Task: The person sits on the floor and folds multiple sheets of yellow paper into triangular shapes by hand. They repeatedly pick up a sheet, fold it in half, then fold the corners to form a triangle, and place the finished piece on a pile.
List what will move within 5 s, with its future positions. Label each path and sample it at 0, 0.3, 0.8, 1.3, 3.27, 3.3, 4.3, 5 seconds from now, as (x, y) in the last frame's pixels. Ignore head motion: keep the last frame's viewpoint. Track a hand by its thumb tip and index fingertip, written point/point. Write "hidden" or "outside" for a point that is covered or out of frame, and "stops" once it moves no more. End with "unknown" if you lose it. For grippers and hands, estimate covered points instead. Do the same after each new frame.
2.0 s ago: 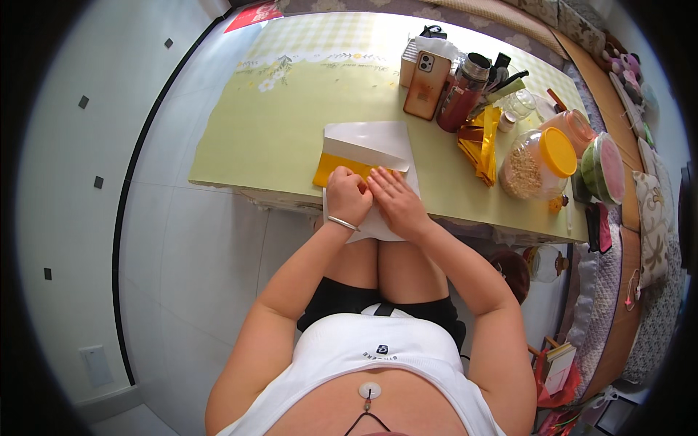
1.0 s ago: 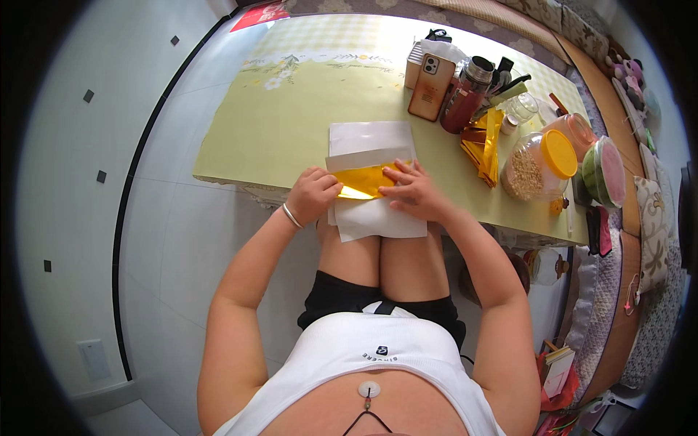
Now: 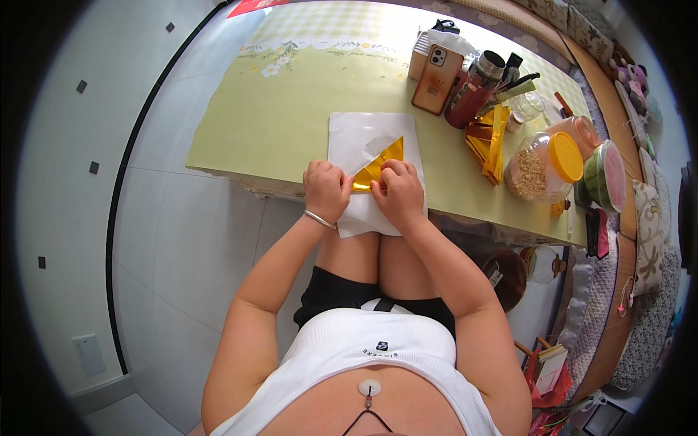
gold foil paper sheet: (375, 168) (374, 169) (375, 173) (383, 174) (395, 164) (398, 163) (480, 143) (482, 143)
gold foil paper sheet: hidden hidden hidden hidden (374, 186) (374, 186) (380, 172) (376, 170)
stack of white-backed paper sheets: (372, 161) (372, 161) (372, 161) (372, 161) (372, 161) (372, 161) (384, 173) (377, 170)
left hand: (350, 177)/(341, 183) (348, 181)/(340, 183) (345, 177)/(342, 165) (369, 182)/(370, 166) (350, 170)/(352, 156) (354, 169)/(355, 153) (369, 196)/(362, 166) (366, 205)/(355, 164)
right hand: (376, 183)/(382, 181) (380, 187)/(369, 170) (392, 161)/(388, 142) (388, 160)/(376, 151) (435, 178)/(430, 177) (444, 176)/(438, 174) (482, 158)/(480, 150) (411, 223)/(402, 192)

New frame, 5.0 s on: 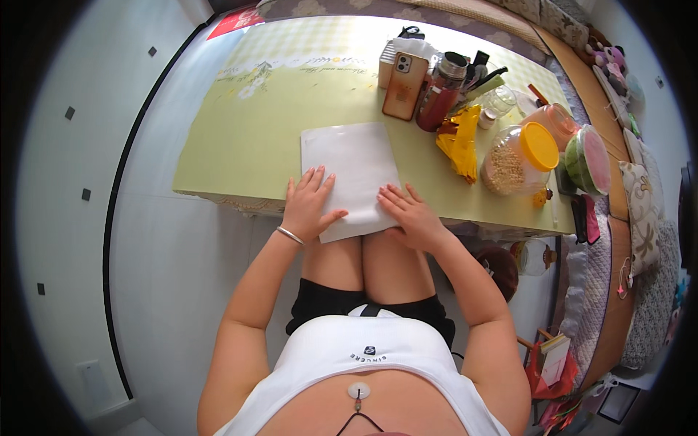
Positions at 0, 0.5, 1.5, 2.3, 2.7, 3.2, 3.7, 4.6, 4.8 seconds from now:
stack of white-backed paper sheets: (351, 180) (339, 201) stops
left hand: (345, 215)/(331, 176) (334, 221)/(329, 185) (317, 177)/(312, 157) (332, 211)/(313, 169) (320, 176)/(309, 155) (313, 171)/(311, 167) (316, 171)/(313, 177) (308, 173)/(309, 177) (311, 175)/(312, 179)
right hand: (391, 229)/(379, 199) (394, 178)/(395, 180) (384, 159)/(396, 166) (369, 199)/(380, 165) (382, 166)/(394, 151) (389, 155)/(391, 149) (390, 162)/(392, 167) (389, 167)/(391, 171) (388, 175)/(391, 180)

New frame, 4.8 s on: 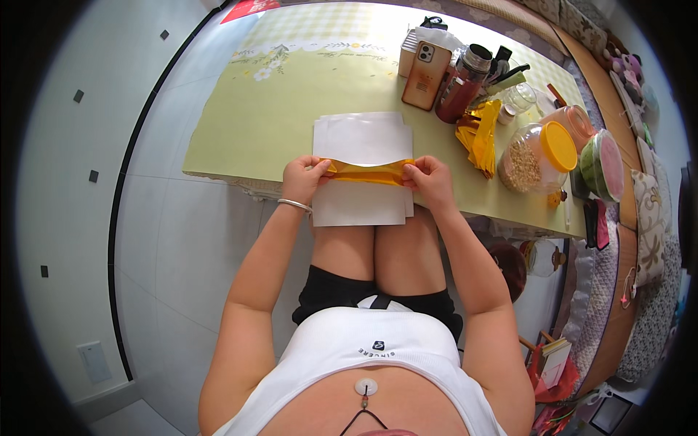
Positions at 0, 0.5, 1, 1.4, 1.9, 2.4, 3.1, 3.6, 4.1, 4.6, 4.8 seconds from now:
gold foil paper sheet: (365, 171) (365, 178) (367, 168) (367, 175) (370, 171) (375, 173) (378, 171) (383, 171) stops
left hand: (327, 160)/(328, 164) (324, 163)/(317, 170) (327, 160)/(325, 168) (329, 171)/(323, 172) (333, 169)/(333, 165) (341, 177)/(333, 182) (350, 183)/(339, 179) (355, 188)/(347, 179) (353, 184)/(345, 179) stops
right hand: (406, 164)/(408, 170) (404, 169)/(408, 174) (408, 159)/(410, 166) (408, 160)/(411, 170) (409, 156)/(409, 163) (413, 160)/(414, 168) (418, 158)/(418, 166) (426, 160)/(426, 166) (429, 170)/(434, 174) stops

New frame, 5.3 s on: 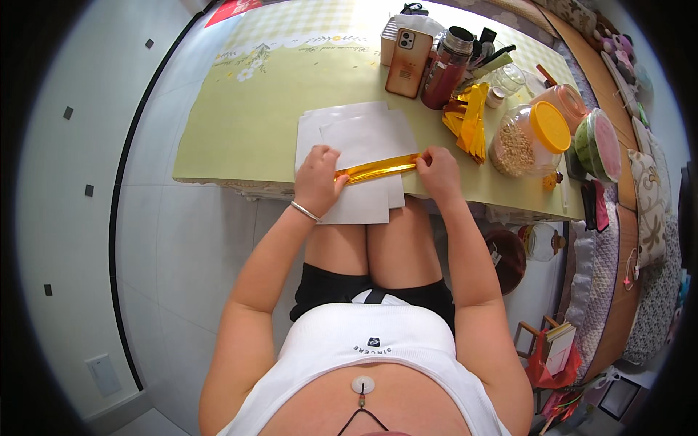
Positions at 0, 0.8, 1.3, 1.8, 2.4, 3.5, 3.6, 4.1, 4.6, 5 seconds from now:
gold foil paper sheet: (374, 165) (371, 167) (371, 151) (370, 161) (346, 159) (346, 157) (346, 157) (342, 154) stops
left hand: (341, 176)/(342, 159) (324, 197)/(339, 176) (371, 172)/(369, 173) (344, 162)/(352, 161) (346, 202)/(351, 177) (319, 168)/(307, 175) (318, 168)/(307, 171) (369, 201)/(347, 158) (368, 196)/(349, 153) (365, 202)/(354, 156)
right hand: (419, 159)/(425, 161) (413, 181)/(410, 155) (413, 167)/(409, 155) (407, 179)/(394, 159) (380, 180)/(379, 174) (373, 142)/(383, 143) (371, 141)/(382, 143) (372, 134)/(380, 138) (370, 132)/(379, 135) (359, 178)/(355, 149)

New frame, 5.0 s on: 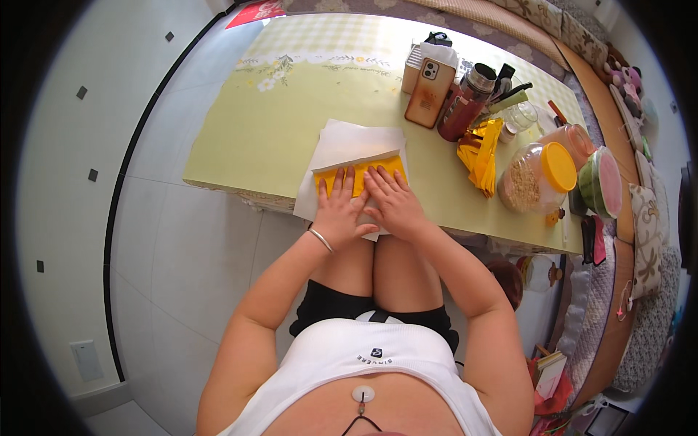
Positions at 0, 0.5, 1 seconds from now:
left hand: (374, 227)/(368, 180) (341, 195)/(338, 173) (364, 192)/(360, 191)
right hand: (370, 202)/(370, 174) (397, 183)/(394, 178) (376, 190)/(378, 187)

